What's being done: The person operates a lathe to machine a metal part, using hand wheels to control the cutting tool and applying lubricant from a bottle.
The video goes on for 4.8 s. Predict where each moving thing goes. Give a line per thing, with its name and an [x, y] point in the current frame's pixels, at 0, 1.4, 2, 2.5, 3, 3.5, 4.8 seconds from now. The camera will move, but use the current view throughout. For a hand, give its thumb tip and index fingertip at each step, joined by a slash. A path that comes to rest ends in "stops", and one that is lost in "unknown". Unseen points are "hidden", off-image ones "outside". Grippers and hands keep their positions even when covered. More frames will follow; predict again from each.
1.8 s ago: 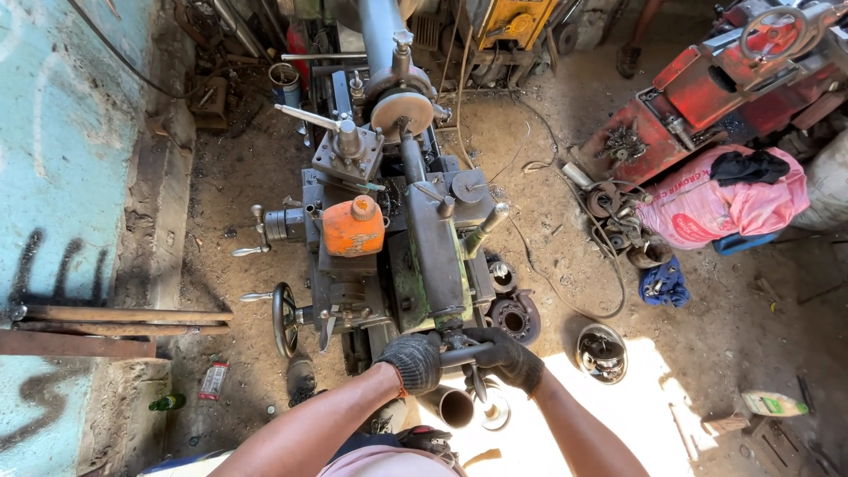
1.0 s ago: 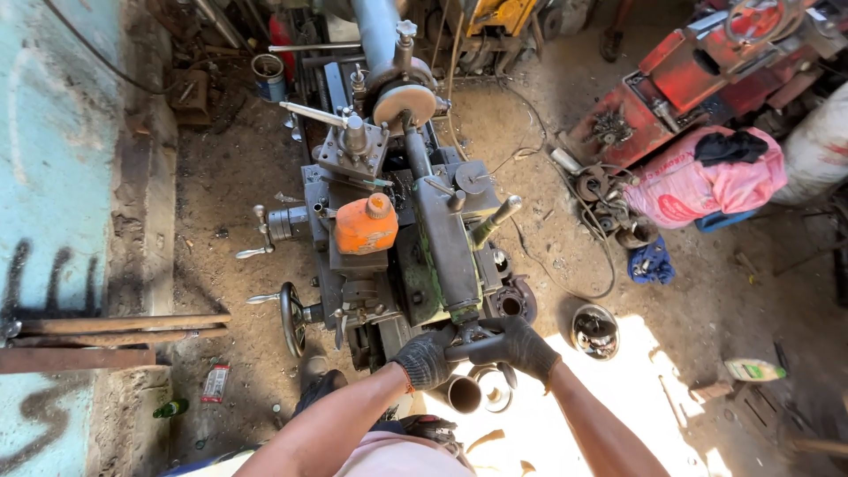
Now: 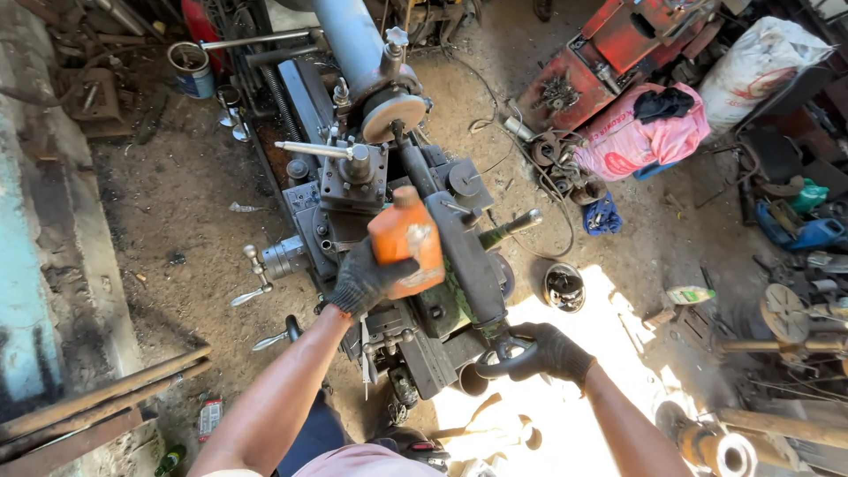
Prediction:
orange plastic lubricant bottle: [407, 245] [427, 192] stops
left hand: [423, 259]/[396, 231] [413, 177]/[427, 167] stops
right hand: [504, 374]/[502, 331] [506, 361]/[507, 335] [513, 374]/[519, 330] [501, 374]/[514, 340] [511, 375]/[515, 341] [510, 376]/[515, 342] [489, 380]/[512, 351]

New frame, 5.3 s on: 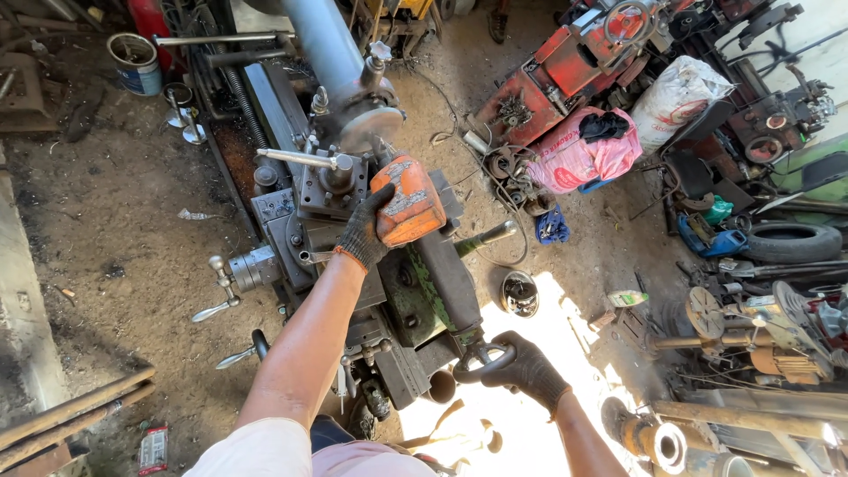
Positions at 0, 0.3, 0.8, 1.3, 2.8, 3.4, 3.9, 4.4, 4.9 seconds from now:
orange plastic lubricant bottle: [407, 200] [408, 201] [407, 198] [405, 200] [366, 266] stops
dark metal tailstock handwheel: [485, 362] [485, 362] [484, 361] [482, 365] [487, 363] [486, 354] [469, 352] stops
left hand: [393, 187]/[407, 177] [394, 187]/[408, 177] [393, 184]/[405, 169] [392, 186]/[406, 176] [375, 297]/[329, 255] [489, 375]/[466, 378] [445, 372]/[440, 369] [444, 368]/[442, 362] [451, 366]/[454, 353]
right hand: [484, 378]/[489, 350] [484, 378]/[490, 350] [481, 378]/[489, 352] [465, 381]/[486, 357] [465, 380]/[491, 349] [505, 357]/[492, 348] [483, 361]/[481, 354] [483, 372]/[484, 361] [484, 380]/[495, 364]

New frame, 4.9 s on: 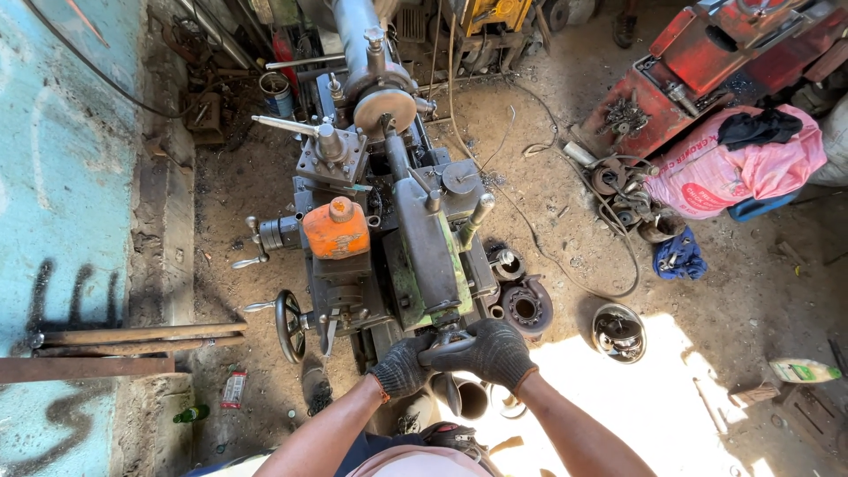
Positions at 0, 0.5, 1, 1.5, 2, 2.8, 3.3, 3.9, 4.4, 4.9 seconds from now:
orange plastic lubricant bottle: [335, 229] [335, 229] [335, 229] [335, 229] [335, 229] [335, 229] [335, 230] [370, 184] [372, 170] [383, 176]
dark metal tailstock handwheel: [450, 348] [449, 349] [447, 348] [452, 347] [453, 348] [451, 350] [450, 350] [448, 351] [436, 347] [432, 346]
left hand: [443, 361]/[449, 347] [434, 368]/[443, 351] [458, 383]/[456, 355] [452, 382]/[446, 345] [453, 384]/[448, 346] [447, 383]/[442, 353] [323, 221]/[323, 208] [355, 161]/[378, 173] [353, 140]/[372, 148] [365, 146]/[385, 159]
right hand: [433, 363]/[461, 354] [424, 368]/[462, 356] [415, 367]/[464, 356] [463, 350]/[459, 330] [479, 349]/[455, 320] [448, 355]/[446, 332] [455, 335]/[450, 327] [431, 364]/[459, 328] [398, 365]/[456, 328] [394, 358]/[453, 333]

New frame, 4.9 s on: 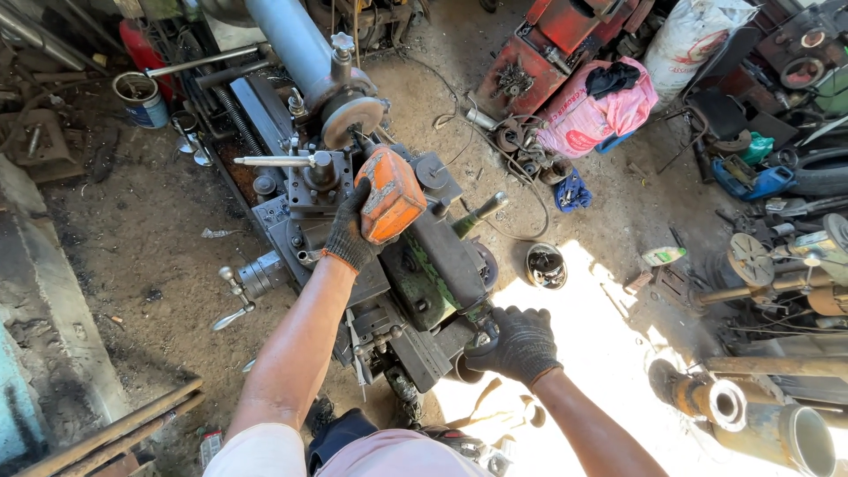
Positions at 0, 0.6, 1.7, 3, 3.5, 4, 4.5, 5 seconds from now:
left hand: [366, 168]/[387, 177] [365, 173]/[384, 169] [374, 172]/[394, 177] [366, 182]/[392, 186] [369, 176]/[391, 186] [369, 178]/[389, 184] [371, 187]/[389, 181] [372, 185]/[391, 177]
right hand: [462, 363]/[495, 323] [461, 359]/[494, 324] [477, 361]/[492, 314] [460, 363]/[492, 332] [494, 352]/[505, 314] [471, 358]/[507, 313] [469, 357]/[505, 319] [498, 347]/[500, 321]

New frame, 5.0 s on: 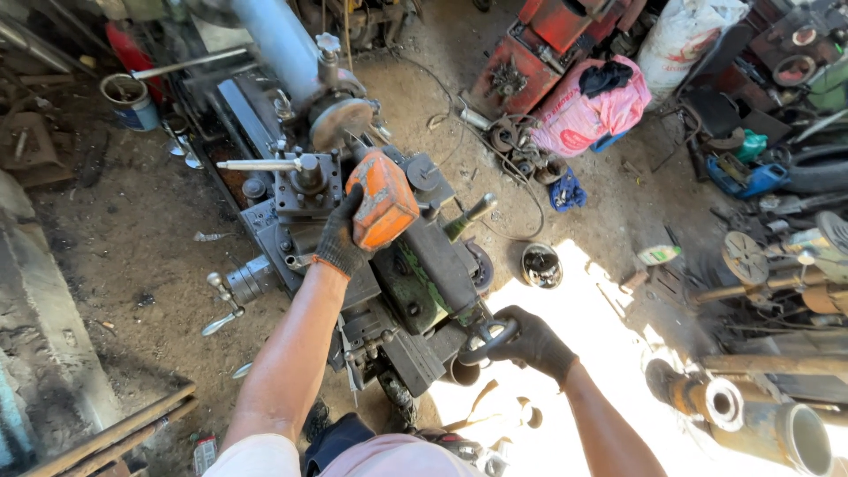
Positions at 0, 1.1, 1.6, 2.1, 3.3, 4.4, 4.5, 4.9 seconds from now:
right hand: [489, 348]/[491, 321] [461, 357]/[489, 323] [464, 357]/[487, 329] [461, 358]/[477, 327] [449, 357]/[459, 337] [444, 365]/[453, 357] [445, 365]/[454, 355] [463, 368]/[460, 357]

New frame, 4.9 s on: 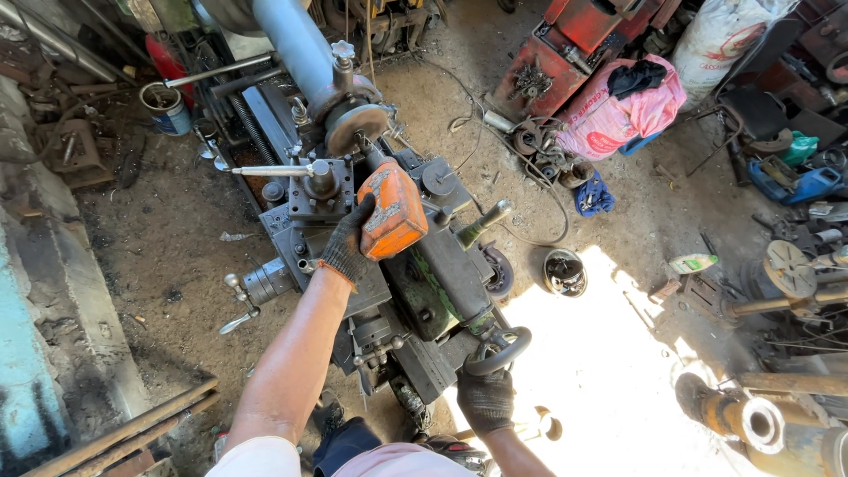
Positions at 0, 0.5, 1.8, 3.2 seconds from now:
orange plastic lubricant bottle: [391, 209] [391, 210] [384, 212] [345, 258]
left hand: [372, 196]/[390, 192] [371, 195]/[389, 193] [372, 207]/[371, 189] [424, 389]/[399, 357]
right hand: [473, 380]/[470, 369] [491, 362]/[505, 351] [505, 383]/[507, 387] [531, 372]/[520, 370]

